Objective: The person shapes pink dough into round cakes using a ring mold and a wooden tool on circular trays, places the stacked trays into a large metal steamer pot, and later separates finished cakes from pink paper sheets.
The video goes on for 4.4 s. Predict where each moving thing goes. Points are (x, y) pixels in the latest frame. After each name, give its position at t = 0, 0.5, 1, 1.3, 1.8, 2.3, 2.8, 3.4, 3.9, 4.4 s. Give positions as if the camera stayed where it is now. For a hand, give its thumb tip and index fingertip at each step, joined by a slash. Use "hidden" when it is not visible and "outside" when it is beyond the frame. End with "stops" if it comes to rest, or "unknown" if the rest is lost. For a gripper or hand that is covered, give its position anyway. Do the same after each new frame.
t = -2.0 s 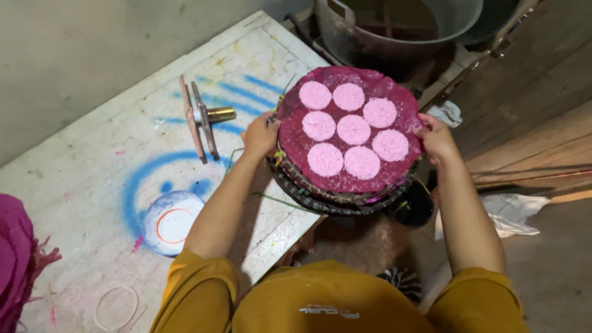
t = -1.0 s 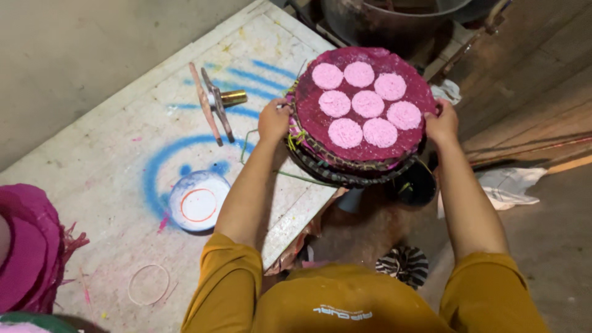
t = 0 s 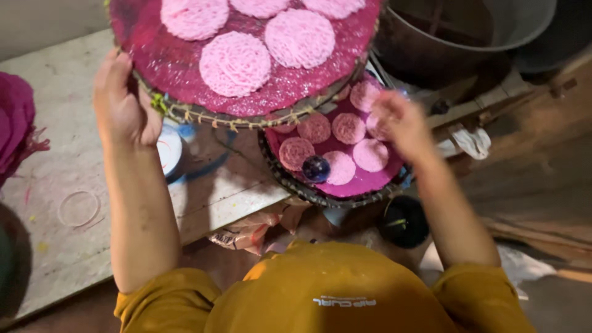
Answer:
woven tray with dark magenta liner and eight pink cakes: (245, 19) (214, 27) (200, 62) (197, 61) (207, 64) (331, 103) (336, 137) (336, 128) stops
small shiny purple cup: hidden hidden (404, 95) (407, 98) (414, 102) hidden hidden hidden hidden hidden
left hand: (125, 55)/(132, 36) (137, 100)/(138, 77) (135, 136)/(134, 123) (134, 133)/(131, 119) (137, 134)/(133, 112) (248, 135)/(247, 126) (270, 158)/(259, 148) (258, 167)/(250, 159) (259, 171)/(265, 171) (198, 106)/(208, 101)
right hand: (370, 107)/(370, 96) (401, 94)/(414, 73) (413, 105)/(410, 100) (386, 81)/(382, 73) (330, 79)/(336, 47) (411, 122)/(408, 105) (403, 153)/(404, 143) (417, 155)/(423, 146) (423, 182)/(404, 169) (397, 154)/(381, 152)

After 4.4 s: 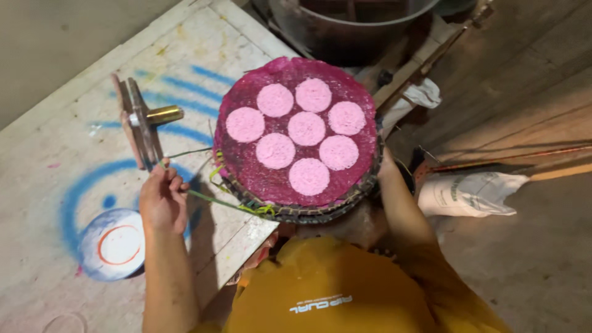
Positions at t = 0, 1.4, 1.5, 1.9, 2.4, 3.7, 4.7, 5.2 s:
woven tray with dark magenta liner and eight pink cakes: (298, 135) (298, 135) (298, 135) (298, 135) (298, 135) (298, 135) (316, 126) outside
dark woven tray of pink cakes with green string handles: (296, 154) (296, 154) (296, 154) (296, 154) (296, 154) (302, 152) (331, 158) (352, 51)
left hand: (157, 172)/(166, 161) (181, 217)/(188, 201) (181, 207)/(188, 192) (164, 202)/(171, 188) (153, 198)/(159, 184) (172, 146)/(182, 139) (93, 89)/(100, 102) outside
right hand: (374, 131)/(358, 133) (373, 133)/(371, 135) (371, 138)/(368, 140) (379, 147)/(381, 147) (395, 139)/(395, 143) (403, 93)/(389, 96) outside unknown

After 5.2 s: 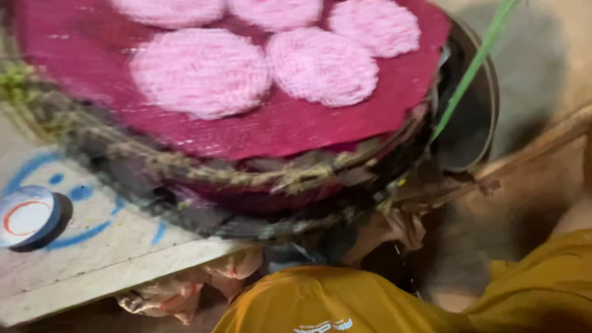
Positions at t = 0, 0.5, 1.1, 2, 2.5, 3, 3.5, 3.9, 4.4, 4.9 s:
woven tray with dark magenta liner and eight pink cakes: (231, 46) (331, 54) (328, 51) (339, 40) (339, 40) hidden hidden hidden hidden hidden
dark woven tray of pink cakes with green string handles: (240, 143) (331, 99) (331, 79) (345, 57) (345, 57) hidden hidden hidden hidden hidden
large metal pot lid: (467, 102) (467, 102) (467, 102) (458, 47) outside (358, 8) (339, 20) (343, 30) (279, 74) hidden
left hand: outside/(143, 4) outside (231, 6)/(232, 17) (152, 157)/(141, 152) (156, 174)/(145, 169) (330, 112)/(301, 88) (333, 107)/(303, 83) (332, 116)/(306, 86) (263, 284)/(249, 268) outside

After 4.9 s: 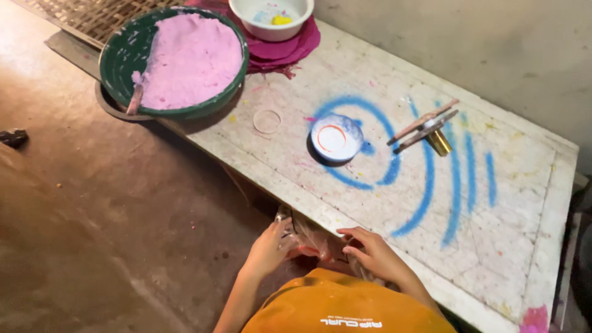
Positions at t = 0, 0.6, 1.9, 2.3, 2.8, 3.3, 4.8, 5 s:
dark open-weave bamboo tray with ties: hidden hidden (279, 64) (284, 40) (314, 9) (416, 56) (354, 167) (354, 167)
round pink sheet with printed logo: hidden hidden (242, 24) (230, 3) outside (232, 3) (256, 23) (261, 23)
stack of pink sheets: (276, 44) (276, 44) (264, 37) (255, 20) (262, 3) (277, 13) (278, 28) (278, 28)
left hand: (296, 238)/(290, 218) (183, 62)/(196, 46) (268, 57)/(277, 52) (258, 27)/(262, 15) (243, 11)/(241, 4) (258, 20)/(266, 1) (279, 58)/(280, 49) (292, 66)/(291, 58)
right hand: (348, 253)/(339, 236) (303, 89)/(298, 89) (312, 82)/(306, 82) (288, 44)/(286, 46) (329, 24)/(328, 24) (451, 107)/(445, 104) (419, 227)/(418, 227) (415, 232)/(416, 230)

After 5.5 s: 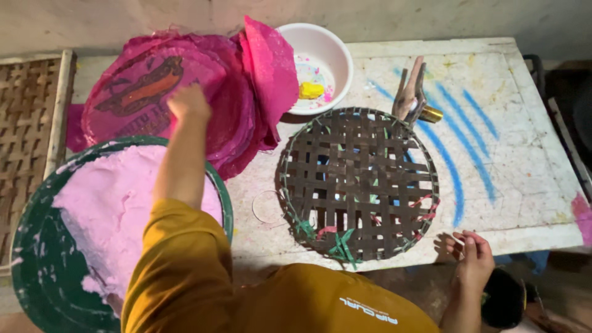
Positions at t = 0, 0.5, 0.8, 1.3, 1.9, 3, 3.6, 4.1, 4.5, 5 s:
round pink sheet with printed logo: (155, 94) (210, 29) (329, 167) (337, 179) (333, 188) (264, 211) (264, 211) (264, 211) hidden hidden
round dark red sheet: hidden (244, 104) (244, 104) (244, 104) (244, 104) (377, 142) (348, 193) (323, 188) stops
wooden dough press with brass cylinder: (412, 98) (412, 98) (412, 98) (412, 98) (412, 98) (407, 100) (481, 116) (477, 157) (402, 166) (292, 207)
thin pale ring mold: (268, 207) (268, 207) (268, 207) (268, 207) (268, 207) (268, 207) (268, 207) (232, 225) (283, 200) (283, 204)
left hand: (199, 102)/(195, 94) (232, 31)/(221, 31) (376, 218)/(383, 202) (401, 232)/(396, 219) (310, 169)/(293, 160) (398, 170)/(422, 154) (357, 263)/(352, 242) (234, 238)/(230, 234) (277, 225)/(278, 220) (222, 169)/(238, 155)
right hand: (471, 237)/(467, 231) (509, 181)/(504, 177) (429, 128)/(426, 129) (409, 125)/(407, 128) (430, 133)/(427, 130) (404, 110)/(403, 113) (475, 140)/(465, 134) (466, 196)/(458, 178) (438, 199)/(392, 192) (339, 192)/(345, 224)

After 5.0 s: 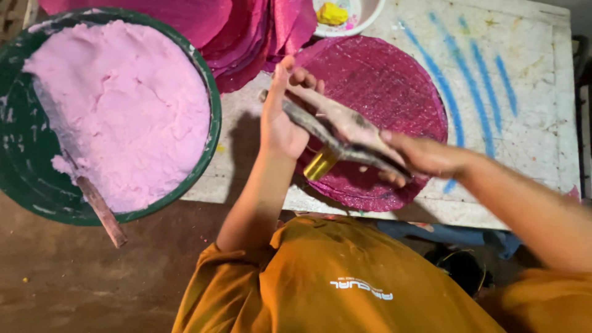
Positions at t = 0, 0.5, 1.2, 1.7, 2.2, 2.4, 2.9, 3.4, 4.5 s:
wooden dough press with brass cylinder: (342, 131) (318, 112) (324, 110) (355, 108) (379, 261) (364, 221) (287, 98) (69, 181) (121, 146)
thin pale ring mold: (321, 130) (323, 135) (323, 135) (323, 135) (323, 135) (323, 135) (323, 135) (352, 104) (298, 125)
small piece of pink dough: hidden hidden (324, 134) (324, 134) (324, 134) (324, 134) (324, 134) (324, 134) (135, 144)
left hand: (275, 70)/(293, 58) (240, 75)/(252, 85) (255, 70)/(264, 82) (353, 149)/(355, 127) (372, 248)/(368, 236) (325, 222)/(332, 199) (282, 141)/(294, 142) (136, 179)/(134, 157) (147, 138)/(81, 105)
right hand: (389, 129)/(382, 164) (346, 111)/(373, 137) (350, 116)/(358, 127) (401, 134)/(413, 131) (431, 270)/(432, 239) (454, 238)/(450, 222) (377, 54)/(398, 14) (335, 132)/(356, 85) (205, 157)/(132, 140)

